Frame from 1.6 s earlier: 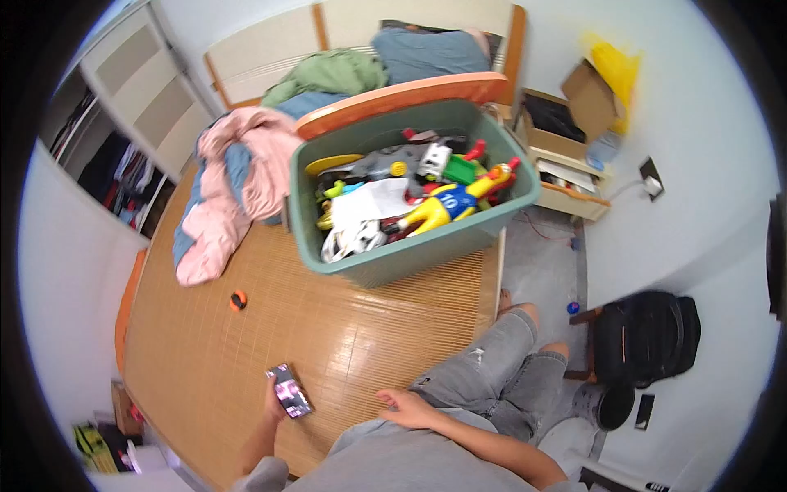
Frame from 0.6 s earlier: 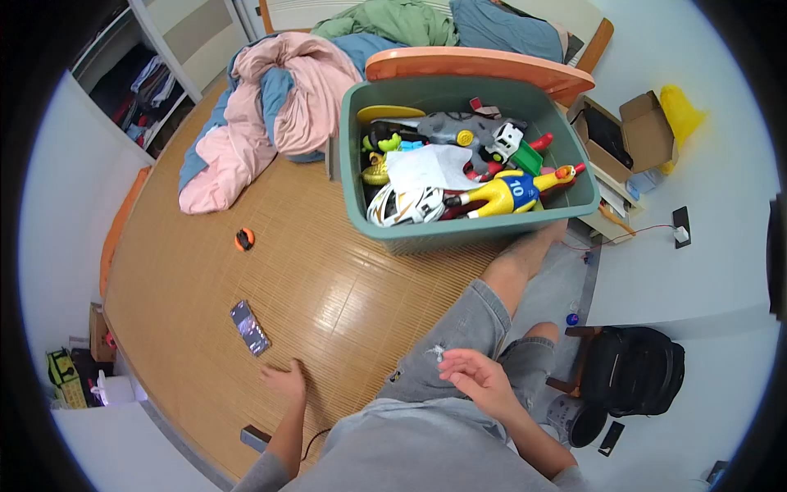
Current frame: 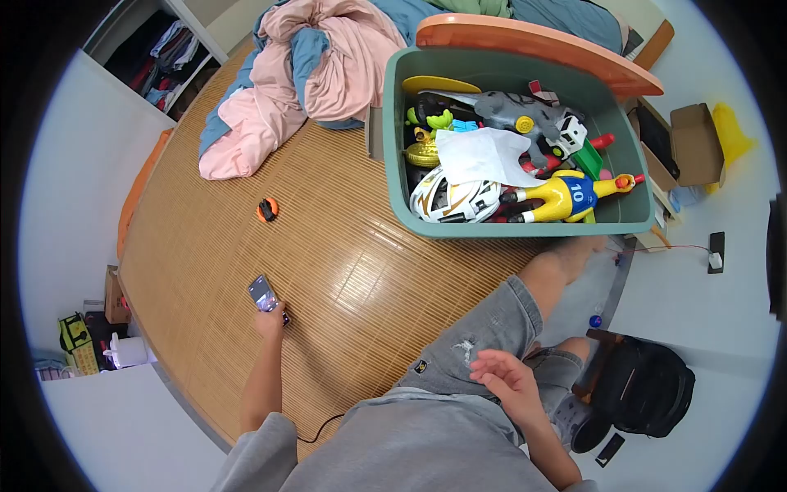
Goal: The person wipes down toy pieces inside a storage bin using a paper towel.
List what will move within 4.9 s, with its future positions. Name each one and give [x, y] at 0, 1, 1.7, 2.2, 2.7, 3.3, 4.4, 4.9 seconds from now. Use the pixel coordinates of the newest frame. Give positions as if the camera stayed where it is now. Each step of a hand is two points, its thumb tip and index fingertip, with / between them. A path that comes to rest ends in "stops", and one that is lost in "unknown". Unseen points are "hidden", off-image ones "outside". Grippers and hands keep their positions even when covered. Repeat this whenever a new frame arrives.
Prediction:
smartphone: [267, 299] [268, 303] [265, 302] [265, 301] [265, 301] [265, 300] [261, 316] [261, 314]
white paper towel: [484, 156] [484, 156] [484, 156] [484, 156] [484, 156] [484, 156] [534, 174] [536, 168]
left hand: [283, 303]/[270, 311] [279, 291]/[247, 280] [277, 311]/[251, 306] [273, 309]/[250, 305] [274, 304]/[252, 301] [280, 309]/[251, 300] [277, 330]/[246, 317] [278, 327]/[248, 314]
right hand: [484, 378]/[480, 355] [480, 371]/[475, 352] [478, 369]/[473, 351] [480, 374]/[474, 355] [483, 372]/[477, 355] [519, 313]/[518, 297] [544, 191]/[551, 187] [552, 187]/[561, 179]

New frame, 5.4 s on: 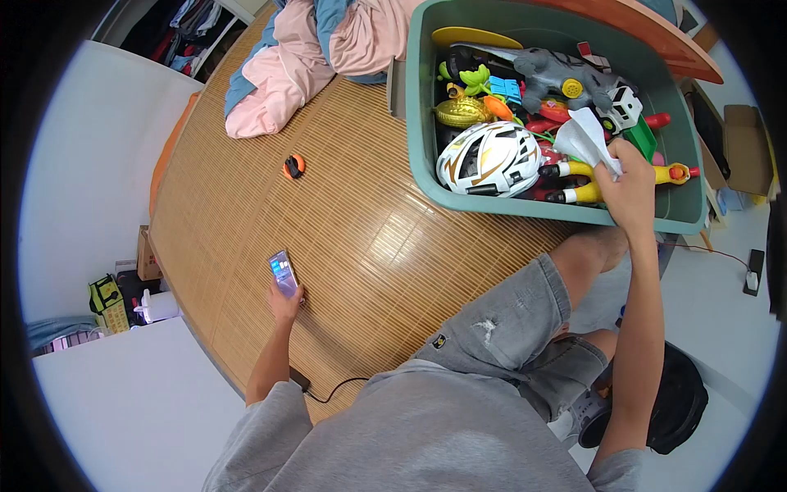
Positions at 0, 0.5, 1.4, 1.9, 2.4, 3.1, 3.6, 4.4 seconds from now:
smartphone: [284, 273] [283, 273] [284, 274] [284, 273] [286, 274] [283, 273] [268, 293] [267, 250]
left hand: [301, 286]/[272, 275] [300, 287]/[270, 274] [300, 287]/[271, 275] [300, 286]/[268, 274] [300, 285]/[271, 271] [296, 285]/[267, 272] [281, 300]/[255, 293] [285, 238]/[263, 227]

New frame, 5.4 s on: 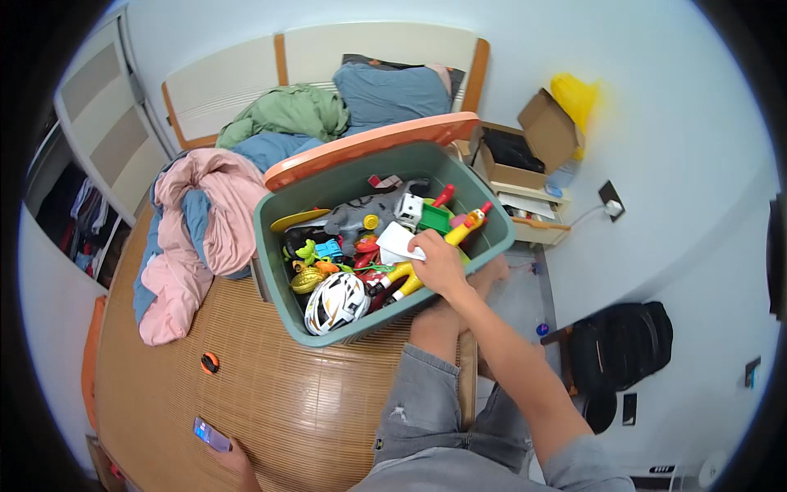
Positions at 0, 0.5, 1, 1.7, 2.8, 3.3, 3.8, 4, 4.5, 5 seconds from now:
smartphone: [211, 435] [216, 442] [205, 433] [212, 429] [194, 410] [204, 414] [209, 420] [208, 418] [207, 415] [211, 406]
white paper towel: [398, 242] [408, 263] [407, 271] [405, 275] [356, 261] [355, 250] [356, 251] [356, 250] [355, 252] [362, 245]
left hand: [229, 439]/[207, 444] [233, 446]/[208, 450] [226, 436]/[202, 448] [236, 438]/[213, 451] [355, 309]/[321, 273] [217, 407]/[202, 414] [209, 420]/[197, 429] [205, 415]/[190, 423] [205, 413]/[192, 417] [324, 311]/[305, 273]
right hand: [417, 256]/[414, 249] [427, 270]/[422, 259] [424, 276]/[424, 268] [427, 285]/[422, 280] [382, 263]/[370, 255] [379, 259]/[370, 249] [379, 260]/[370, 250] [379, 259]/[369, 248] [378, 259]/[368, 251] [372, 251]/[375, 242]

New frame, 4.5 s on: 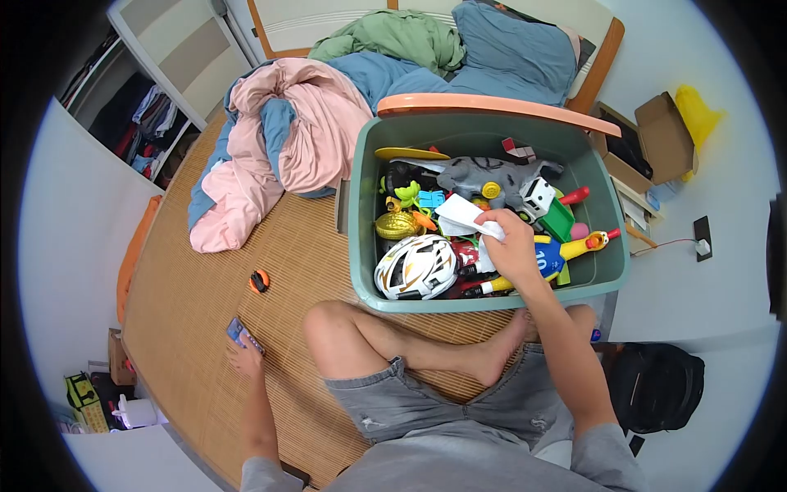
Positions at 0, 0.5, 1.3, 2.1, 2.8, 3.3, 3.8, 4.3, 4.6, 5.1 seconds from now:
white paper towel: [466, 218] [476, 212] [507, 189] [487, 224] [511, 212] [499, 208] [507, 201] [565, 205] [584, 270] [515, 292]
white and gold transforming ball toy: [416, 267] [421, 265] [395, 221] [438, 225] [446, 228] [445, 240] [454, 239] [483, 291] [459, 317] [474, 348]
left hand: [242, 334]/[227, 335] [417, 280]/[405, 230] [365, 198]/[394, 190] [457, 251]/[399, 192] [402, 227]/[427, 232] [431, 261]/[429, 217] [457, 289]/[428, 214] [490, 345]/[440, 254] [443, 342]/[437, 287] [496, 374]/[473, 295]
right hand: [489, 233]/[481, 221] [487, 223]/[492, 213] [515, 207]/[522, 199] [468, 258]/[472, 200] [488, 240]/[499, 193] [492, 245]/[491, 199] [503, 267]/[506, 190] [544, 263]/[557, 216] [599, 304]/[577, 275] [544, 338]/[508, 282]

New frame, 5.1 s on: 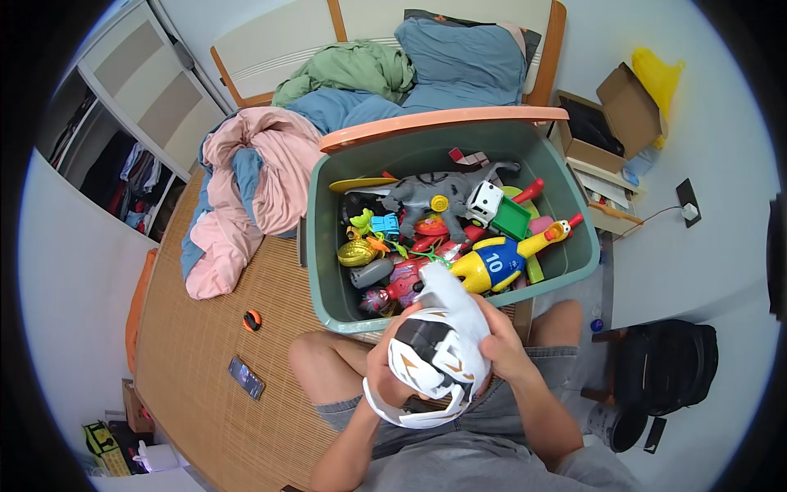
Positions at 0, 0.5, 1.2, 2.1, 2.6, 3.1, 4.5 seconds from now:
white paper towel: [453, 299] [504, 291] [515, 272] [468, 283] [493, 260] [494, 246] [466, 226]
white and gold transforming ball toy: [432, 359] [429, 353] [469, 352] [462, 341] [455, 315] [429, 280] [410, 263]
left hand: [446, 381]/[415, 308] [393, 353]/[383, 323] [452, 393]/[422, 305] [422, 366]/[447, 336] [426, 366]/[442, 313] [428, 349]/[432, 301] [433, 385]/[435, 377]
right hand: [481, 342]/[453, 290] [482, 325]/[486, 285] [500, 299]/[477, 282] [480, 303]/[472, 263] [497, 265]/[500, 246] [498, 250]/[499, 232] unknown

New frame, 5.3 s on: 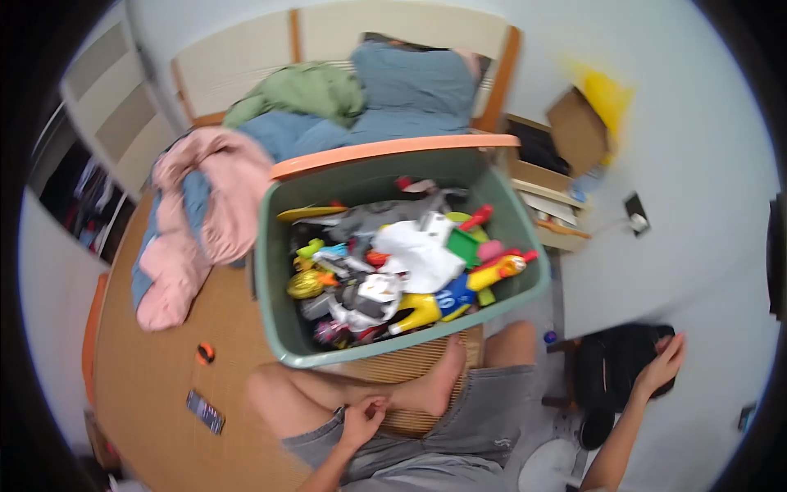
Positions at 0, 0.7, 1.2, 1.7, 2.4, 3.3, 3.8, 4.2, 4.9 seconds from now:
small orange and black round toy: [204, 354] [204, 354] [204, 351] [275, 455] hidden hidden hidden hidden hidden
left hand: [381, 409]/[382, 400] [218, 356]/[198, 365] [217, 350]/[195, 346] [273, 449]/[265, 445] [343, 436]/[330, 424] [445, 385]/[438, 372] stops
right hand: [677, 341]/[673, 334] [527, 439]/[526, 442] [526, 449]/[525, 456] [501, 466]/[503, 465] [492, 473]/[492, 470] [612, 370]/[610, 371] outside outside outside

